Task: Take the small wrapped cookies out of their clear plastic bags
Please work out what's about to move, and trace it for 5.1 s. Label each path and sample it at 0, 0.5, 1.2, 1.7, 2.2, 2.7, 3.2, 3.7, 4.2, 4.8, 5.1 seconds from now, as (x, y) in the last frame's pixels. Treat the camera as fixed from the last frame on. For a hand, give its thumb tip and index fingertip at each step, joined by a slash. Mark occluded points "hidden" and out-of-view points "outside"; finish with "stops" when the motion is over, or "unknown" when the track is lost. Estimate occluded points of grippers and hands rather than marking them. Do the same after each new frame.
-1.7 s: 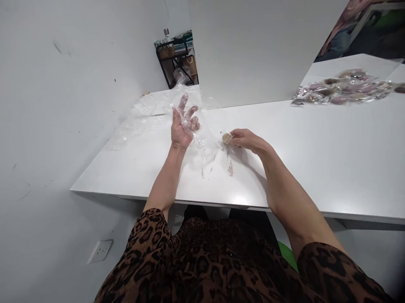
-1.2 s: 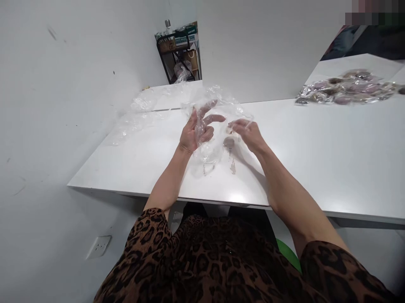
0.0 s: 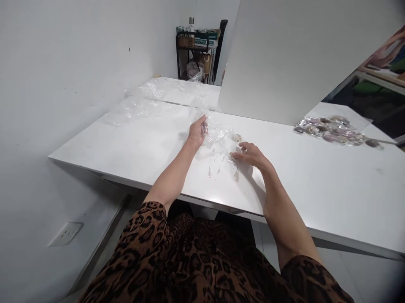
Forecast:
clear plastic wrap: (212, 125) (207, 129) (204, 128) (204, 129) (205, 129) (209, 132) (212, 132) (223, 133) (230, 124) (231, 135) (232, 134)
small wrapped cookies: (235, 146) (237, 149) (237, 139) (234, 143) (258, 153) (274, 165) (334, 121) hidden hidden hidden hidden
left hand: (207, 113)/(205, 120) (205, 120)/(203, 124) (200, 119)/(198, 123) (202, 119)/(199, 124) (202, 121)/(199, 125) (204, 122)/(201, 125) (206, 123)/(204, 126) (214, 115)/(213, 126) (221, 125)/(216, 126) (239, 141)/(235, 133) (237, 139)/(231, 131)
right hand: (231, 154)/(238, 149) (235, 156)/(240, 153) (239, 135)/(250, 137) (230, 142)/(237, 136) (257, 155)/(259, 152) (274, 163)/(285, 167) (343, 114)/(335, 120) (242, 147)/(245, 139) (247, 129)/(255, 128) (236, 139)/(235, 137) (231, 143)/(234, 133)

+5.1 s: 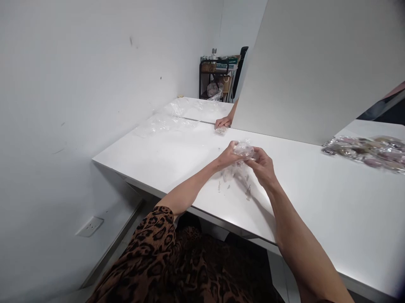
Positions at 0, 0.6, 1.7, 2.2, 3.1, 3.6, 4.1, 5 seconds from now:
clear plastic wrap: (244, 151) hidden (183, 103) (183, 103) (183, 103) hidden hidden hidden
clear plastic wrap: (235, 172) (235, 172) (245, 146) (241, 149) (235, 151) (239, 156) (241, 151) (229, 149)
right hand: (243, 159)/(247, 149) (247, 153)/(253, 143) (253, 151)/(260, 142) (246, 156)/(252, 149) (257, 150)/(258, 156) (258, 148)/(255, 151) (257, 149)/(260, 152) (253, 157)/(253, 158)

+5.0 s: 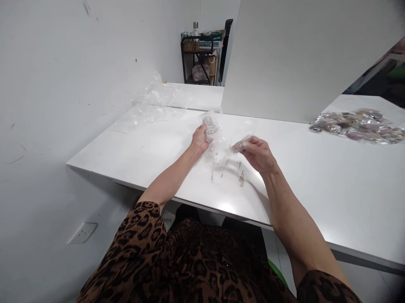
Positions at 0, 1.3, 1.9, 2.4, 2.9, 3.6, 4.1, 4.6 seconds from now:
clear plastic wrap: (218, 137) (242, 143) (240, 135) (241, 126) (238, 132) (231, 122) (243, 112) (250, 139)
left hand: (207, 122)/(209, 122) (234, 145)/(238, 140) (235, 130)/(241, 135) (232, 131)/(229, 132) unknown
right hand: (243, 144)/(244, 144) (268, 127)/(262, 137) (241, 138)/(247, 134) (245, 136)/(252, 135) (240, 139)/(245, 142) (248, 138)/(249, 135) (244, 133)/(244, 136) (243, 141)/(243, 137)

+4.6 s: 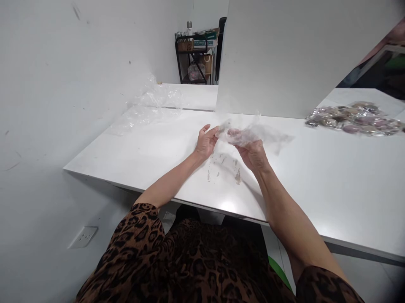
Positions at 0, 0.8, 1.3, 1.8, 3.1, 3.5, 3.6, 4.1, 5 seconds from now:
clear plastic wrap: (244, 136) (227, 148) (229, 149) (239, 167) hidden (253, 146) (250, 152) (217, 132) (171, 94)
small wrapped cookies: hidden (221, 138) (223, 141) (230, 150) (236, 158) stops
left hand: (218, 126)/(213, 123) (221, 130)/(219, 127) (229, 139)/(228, 137) (238, 145)/(238, 145) (232, 138)/(228, 129) (244, 139)/(234, 98) (250, 156)/(253, 111) (203, 121)/(204, 128) (166, 88)/(164, 93)
right hand: (237, 139)/(237, 135) (235, 133)/(235, 136) (252, 124)/(254, 129) (262, 123)/(259, 129) unknown

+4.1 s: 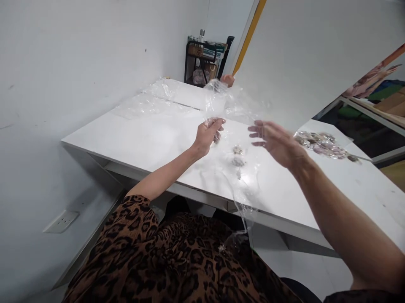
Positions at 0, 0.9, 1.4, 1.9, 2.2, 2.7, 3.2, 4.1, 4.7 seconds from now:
clear plastic wrap: (233, 130) (188, 90) (154, 79) stops
clear plastic wrap: (214, 116) (214, 116) (218, 115) (221, 114) (242, 131) (242, 142) (246, 142) (266, 128) (236, 132)
left hand: (228, 118)/(226, 124) (190, 84)/(188, 88) (216, 110)/(211, 106) (219, 113)/(219, 113) (231, 127)/(236, 129) (229, 129)/(238, 140) (233, 127)/(239, 142) (232, 131)/(238, 138) (230, 130)/(220, 129)
right hand: (261, 129)/(253, 124) (256, 142)/(253, 139) (254, 145)/(251, 144) (254, 144)/(249, 145) (250, 147)/(257, 135) (248, 152)/(245, 142) (272, 139)/(259, 140) (300, 122)/(302, 117) (233, 144)/(242, 132)

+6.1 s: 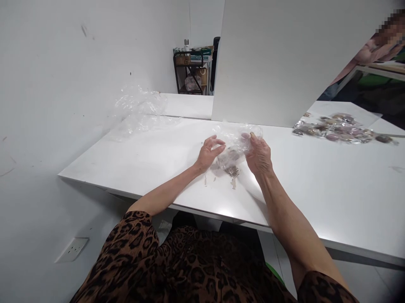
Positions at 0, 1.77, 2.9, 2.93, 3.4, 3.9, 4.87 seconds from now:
clear plastic wrap: (235, 140) (253, 121) hidden hidden (182, 87) (154, 112) (126, 109)
small wrapped cookies: (232, 155) (237, 171) stops
right hand: (250, 134)/(250, 135) (294, 115)/(289, 116) unknown

